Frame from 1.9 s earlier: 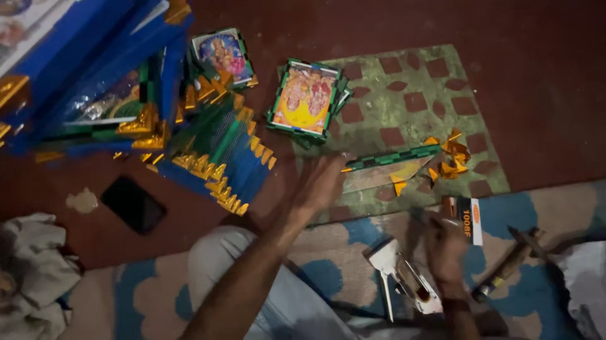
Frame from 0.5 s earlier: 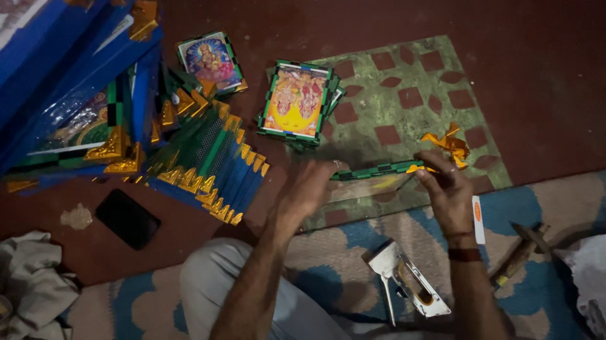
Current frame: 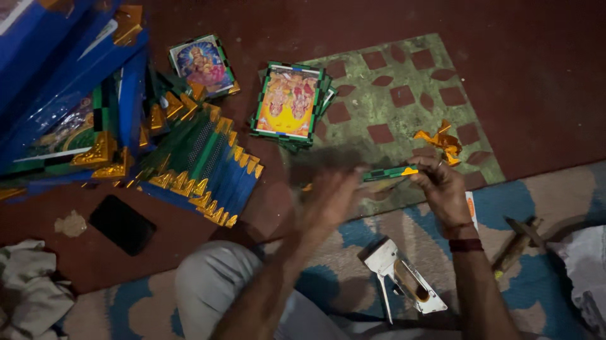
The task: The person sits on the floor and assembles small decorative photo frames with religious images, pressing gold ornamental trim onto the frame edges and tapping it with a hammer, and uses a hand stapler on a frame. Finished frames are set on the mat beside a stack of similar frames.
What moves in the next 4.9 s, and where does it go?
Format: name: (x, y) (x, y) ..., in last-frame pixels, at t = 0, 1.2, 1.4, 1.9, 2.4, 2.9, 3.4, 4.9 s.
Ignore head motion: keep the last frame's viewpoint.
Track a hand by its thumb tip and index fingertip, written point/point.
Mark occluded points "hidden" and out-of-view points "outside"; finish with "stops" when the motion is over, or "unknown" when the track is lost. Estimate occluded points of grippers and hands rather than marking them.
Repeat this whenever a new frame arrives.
green and black photo frame with deity picture: (365, 181) (357, 191) (359, 197) (356, 200) stops
silver staple gun: (402, 279) (429, 259) (441, 237) (425, 229) (429, 222) (387, 282) (393, 291) (393, 291)
small wooden-handled hammer: (514, 247) (514, 247) (514, 247) (514, 247) (514, 247) (514, 247) (501, 267) (420, 192)
gold corner trim piece: (409, 171) hidden hidden hidden hidden (403, 186) stops
left hand: (365, 192)/(364, 168) (399, 190)/(395, 186) (398, 195)/(395, 192) (392, 197)/(394, 194) (391, 195)/(392, 189) (398, 194)/(389, 188) (398, 196)/(388, 186) (395, 198)/(393, 189)
right hand: (411, 178)/(411, 163) (450, 270)/(453, 261) (455, 232)/(466, 245) (433, 214)/(454, 235) (437, 212)/(457, 227) (384, 292)/(398, 285) (492, 249)/(500, 264) (433, 213)/(427, 228)

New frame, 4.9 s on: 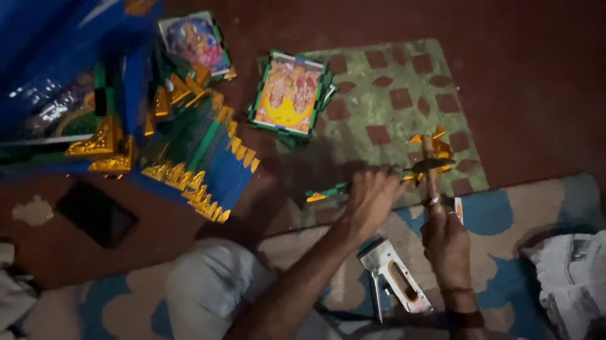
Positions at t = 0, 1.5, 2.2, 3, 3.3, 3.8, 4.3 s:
green and black photo frame with deity picture: (360, 187) (407, 154) (412, 155) (418, 159) (415, 158) stops
silver staple gun: (394, 277) (435, 246) (427, 221) (420, 206) (430, 226) (391, 268) (394, 267)
small wooden-handled hammer: (433, 184) (481, 269) (481, 269) (481, 269) (481, 269) (481, 269) (517, 249)
gold corner trim piece: (409, 177) (384, 166) hidden hidden (396, 174) (392, 171) (394, 170)
left hand: (401, 187)/(399, 178) (386, 173)/(380, 154) (391, 178)/(390, 159) (393, 185)/(396, 165) (397, 177)/(393, 157) (396, 177)/(389, 157) (397, 173)/(387, 156)
right hand: (441, 204)/(431, 218) (447, 257)/(437, 253) (429, 202)/(449, 222) (431, 202)/(440, 181) (452, 215)/(464, 234) (398, 263)/(415, 259) (507, 240)/(498, 240)

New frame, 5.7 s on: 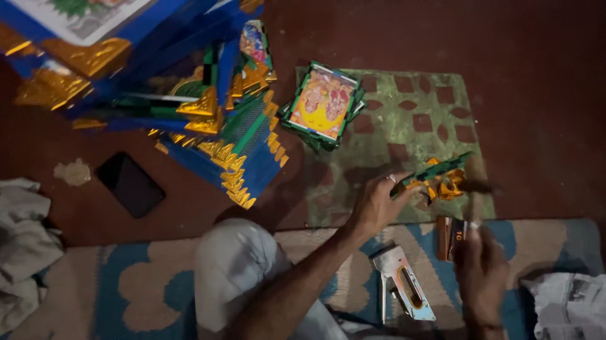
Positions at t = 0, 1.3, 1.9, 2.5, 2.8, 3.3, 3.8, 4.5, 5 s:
green and black photo frame with deity picture: (432, 173) (412, 166) (285, 44) (270, 46) (263, 47) stops
green and black photo frame with deity picture: (322, 102) (322, 102) (322, 102) (322, 102) (327, 102) (400, 113) (421, 166) (418, 179) (416, 177)
small wooden-handled hammer: (475, 208) (489, 270) stops
left hand: (416, 189)/(409, 172) (347, 158)/(358, 163) (377, 182)/(384, 196) (384, 198)/(388, 208) (396, 207)/(398, 215) (437, 228)/(428, 226) (386, 162)/(384, 153) (398, 175)/(398, 156) (395, 176)/(394, 159)
right hand: (474, 232)/(463, 245) (427, 209)/(429, 206) (282, 63)/(287, 73) (319, 82)/(323, 77) (340, 129)/(347, 133) (431, 121)/(441, 115) (387, 166)/(383, 140) (420, 266)/(426, 259) (430, 206)/(431, 201)

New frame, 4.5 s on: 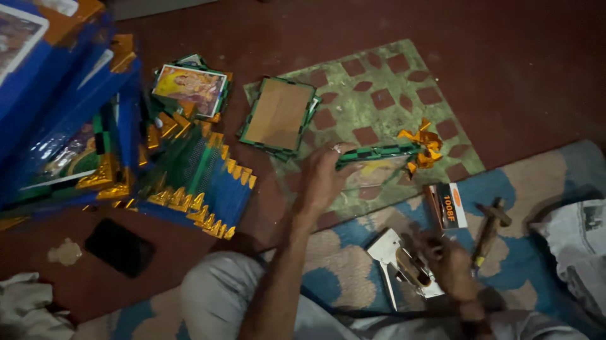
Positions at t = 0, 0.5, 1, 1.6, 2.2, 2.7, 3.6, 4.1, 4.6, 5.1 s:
green and black photo frame with deity picture: (377, 164) (375, 163) (372, 156) (374, 156) (375, 155) (375, 158) (361, 170) (357, 169) stops
silver staple gun: (402, 264) (402, 264) (402, 264) (402, 264) (402, 264) (402, 264) (398, 258) (429, 254) (438, 187) (441, 173)
gold corner trim piece: hidden hidden (410, 164) (409, 149) (406, 142) (404, 147) hidden hidden hidden hidden
left hand: (359, 166)/(352, 148) (357, 168)/(350, 151) (358, 163)/(352, 144) (363, 159)/(359, 140) (364, 162)/(363, 142) (373, 165)/(367, 144) (406, 163)/(399, 155) (398, 160)/(399, 160) stops
right hand: (422, 245)/(426, 236) (415, 181)/(414, 176) (412, 171)/(414, 170) (419, 154)/(427, 140) (409, 151)/(412, 137) (406, 153)/(405, 131) (388, 273)/(407, 245) (436, 248)/(429, 247) (442, 170)/(469, 199) (450, 184)/(447, 161)

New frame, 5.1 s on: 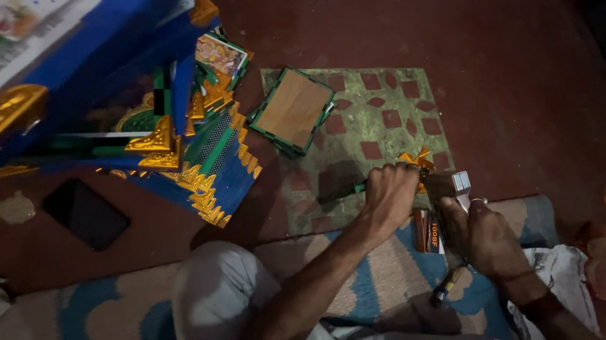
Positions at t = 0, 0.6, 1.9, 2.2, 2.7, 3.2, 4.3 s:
green and black photo frame with deity picture: (365, 187) (365, 186) (365, 185) (364, 186) (367, 186) (403, 167) (391, 170)
silver staple gun: (451, 208) (428, 253) (382, 281) (382, 281) (382, 281) (382, 281) (403, 255)
small wooden-handled hammer: (455, 271) (455, 271) (475, 192) (460, 184) (455, 191) (463, 261) (463, 264)
gold corner trim piece: hidden hidden hidden hidden hidden (386, 142) (361, 183)
left hand: (406, 182)/(405, 187) (405, 183)/(403, 185) (417, 181)/(408, 177) (414, 182)/(406, 180) (416, 183)/(404, 178) (386, 150)/(377, 140) (364, 186)/(362, 172)
right hand: (449, 217)/(448, 196) (418, 255)/(429, 264) (474, 216)/(455, 220) (462, 205)/(454, 196) (456, 214)/(443, 213) (454, 257)/(465, 249) (414, 256)/(407, 256)

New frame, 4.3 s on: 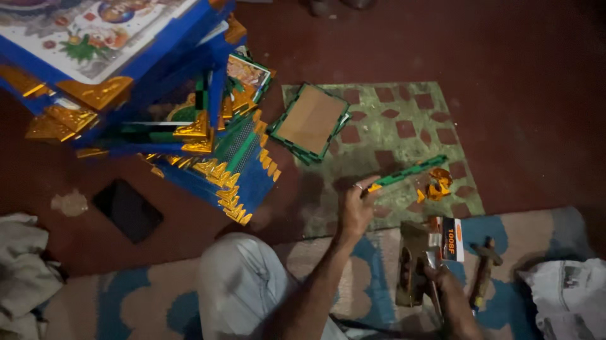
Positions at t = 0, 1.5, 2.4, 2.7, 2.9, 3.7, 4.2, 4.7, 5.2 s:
green and black photo frame with deity picture: (404, 176) (407, 177) (405, 176) (405, 177) (405, 178) (407, 180) (378, 186) (363, 193) (362, 191)
silver staple gun: (419, 262) (408, 228) (380, 272) stops
small wooden-handled hammer: (484, 271) (484, 271) (483, 273) (495, 257) (422, 221) (421, 205) (490, 280) (497, 272) (497, 272)
gold corner trim piece: (375, 188) (379, 193) (375, 191) (378, 191) (380, 192) (379, 193) (342, 191) (323, 192) (317, 194)
left hand: (378, 191)/(376, 178) (380, 195)/(381, 178) (381, 195)/(376, 180) (382, 196)/(377, 179) (383, 195)/(380, 180) (383, 197)/(378, 184) (351, 192)/(346, 180) (331, 196)/(330, 181) (367, 196)/(376, 179)
right hand: (432, 263)/(425, 265) (415, 225)/(420, 229) (475, 267)/(482, 289) (488, 263)/(466, 266) (429, 242)/(417, 249) (423, 225)/(416, 234) (483, 279)/(494, 284) (422, 203)/(418, 193) (419, 194)/(416, 187)

